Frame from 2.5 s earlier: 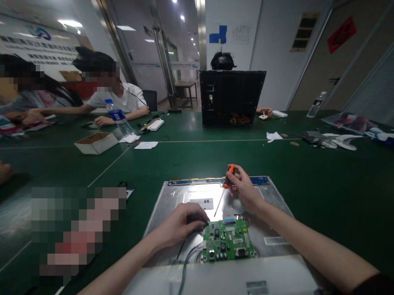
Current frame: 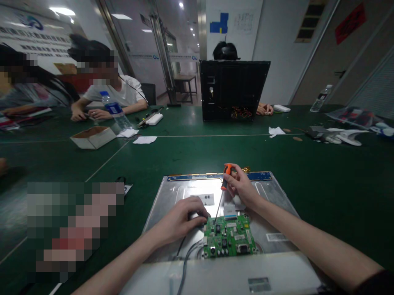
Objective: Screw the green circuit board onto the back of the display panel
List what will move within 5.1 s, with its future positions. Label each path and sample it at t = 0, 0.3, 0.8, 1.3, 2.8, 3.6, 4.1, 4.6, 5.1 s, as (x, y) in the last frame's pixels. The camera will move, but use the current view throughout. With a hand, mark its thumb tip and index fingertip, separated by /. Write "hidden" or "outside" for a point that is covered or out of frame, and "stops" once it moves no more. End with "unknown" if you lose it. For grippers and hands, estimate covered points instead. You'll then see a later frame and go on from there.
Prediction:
orange-handled screwdriver: (225, 182) (222, 182) (217, 190) (215, 194) (212, 199) (211, 205) (210, 205) (211, 203) (210, 201)
right hand: (179, 175)/(181, 169) (175, 184)/(179, 165) (170, 202)/(168, 177) (168, 205)/(165, 181) (170, 207)/(164, 193) (169, 211)/(160, 198) (171, 211)/(157, 196) (173, 210)/(157, 193) (174, 209)/(157, 193)

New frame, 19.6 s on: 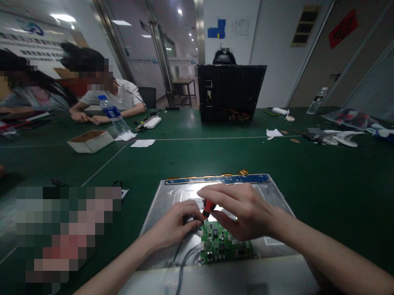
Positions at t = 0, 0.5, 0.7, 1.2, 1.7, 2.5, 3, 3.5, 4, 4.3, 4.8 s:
right hand: (171, 215)/(157, 201) (167, 219)/(160, 208) (172, 216)/(157, 204) (167, 218)/(160, 208) (169, 217)/(159, 206) (167, 218)/(162, 206) (167, 218)/(161, 208) (168, 216)/(159, 205) (171, 212)/(156, 200) (167, 217)/(158, 204) (167, 216)/(161, 206)

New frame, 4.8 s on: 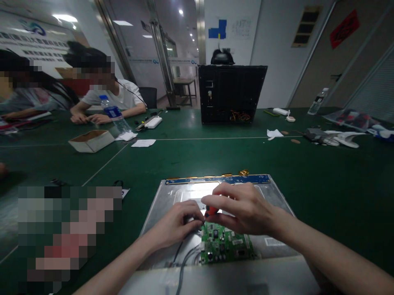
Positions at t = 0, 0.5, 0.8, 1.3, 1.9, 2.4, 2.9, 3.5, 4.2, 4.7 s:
right hand: (168, 216)/(162, 206) (170, 212)/(159, 201) (167, 216)/(160, 204) (170, 213)/(158, 200) (171, 213)/(156, 197) (171, 213)/(157, 201) (171, 215)/(152, 202) (168, 219)/(152, 207) (165, 219)/(160, 206) (165, 218)/(161, 207)

